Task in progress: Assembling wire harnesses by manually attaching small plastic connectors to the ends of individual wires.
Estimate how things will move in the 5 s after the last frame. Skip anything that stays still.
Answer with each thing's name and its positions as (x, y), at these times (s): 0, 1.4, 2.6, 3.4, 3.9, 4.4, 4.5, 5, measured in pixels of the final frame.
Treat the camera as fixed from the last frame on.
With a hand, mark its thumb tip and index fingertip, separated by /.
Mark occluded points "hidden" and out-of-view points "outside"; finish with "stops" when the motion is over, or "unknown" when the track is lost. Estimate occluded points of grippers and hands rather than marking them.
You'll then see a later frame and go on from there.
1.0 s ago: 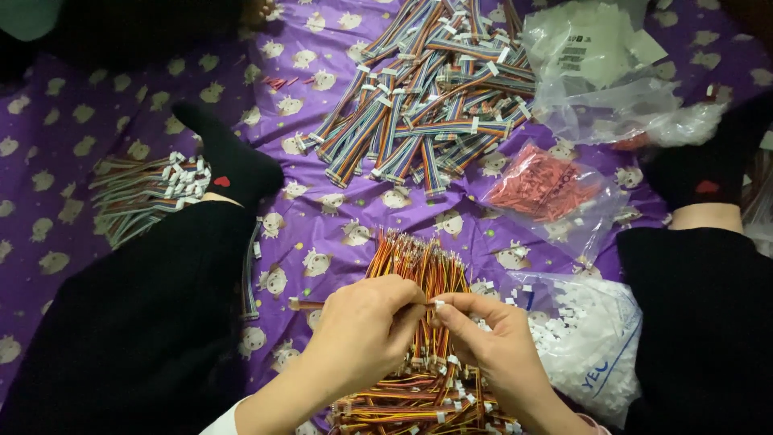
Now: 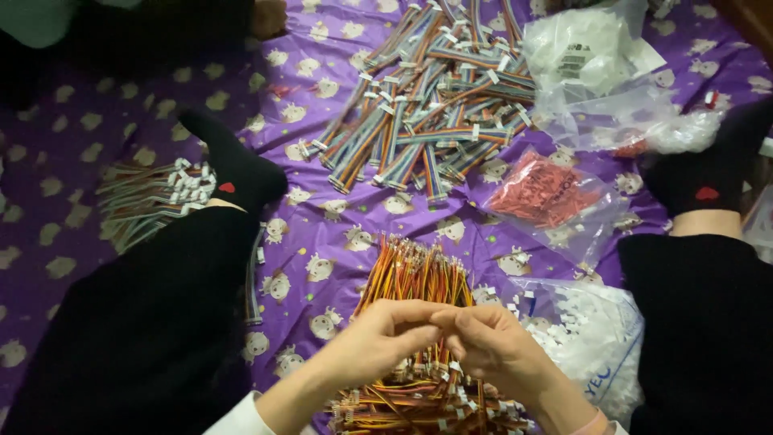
red, orange and yellow wire harness: hidden (431, 285) (426, 320) (428, 323) (428, 328) (425, 330) stops
handful of small white connectors: hidden hidden (486, 332) (478, 351) (489, 347) (491, 346) (490, 346) (482, 328)
left hand: (439, 329)/(458, 315) (422, 312)/(425, 311) (426, 314)/(431, 324) (425, 323)/(428, 333) (422, 333)/(423, 341) (417, 334)/(417, 343) stops
right hand: (458, 318)/(433, 319) (433, 327)/(444, 357) (478, 296)/(441, 289) (444, 322)/(422, 310) (454, 322)/(442, 306) (453, 327)/(440, 316) (453, 326)/(440, 317) (447, 333)/(437, 321)

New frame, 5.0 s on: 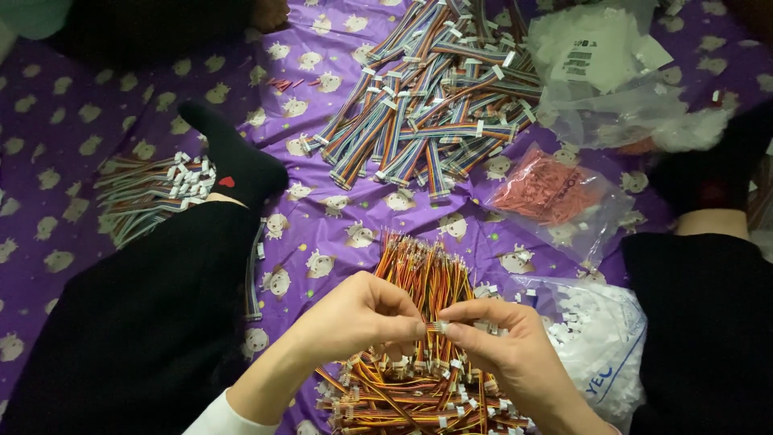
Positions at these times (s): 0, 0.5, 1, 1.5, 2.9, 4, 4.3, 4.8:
red, orange and yellow wire harness: (425, 329) (417, 323) (384, 315) (378, 314) hidden hidden hidden hidden
red, orange and yellow wire harness: hidden hidden hidden hidden (402, 318) (446, 326) (440, 315) (444, 318)
left hand: (418, 331)/(417, 341) (422, 328)/(419, 339) (416, 315)/(414, 321) (419, 317)/(421, 325) (398, 294)/(396, 301) (446, 341)/(451, 352) (440, 320)/(442, 342) (443, 323)/(451, 337)
right hand: (451, 334)/(442, 321) (446, 328)/(436, 314) (447, 324)/(439, 308) (442, 328)/(434, 314) (407, 342)/(404, 363) (472, 307)/(455, 304) (467, 306)/(451, 310) (466, 307)/(451, 309)

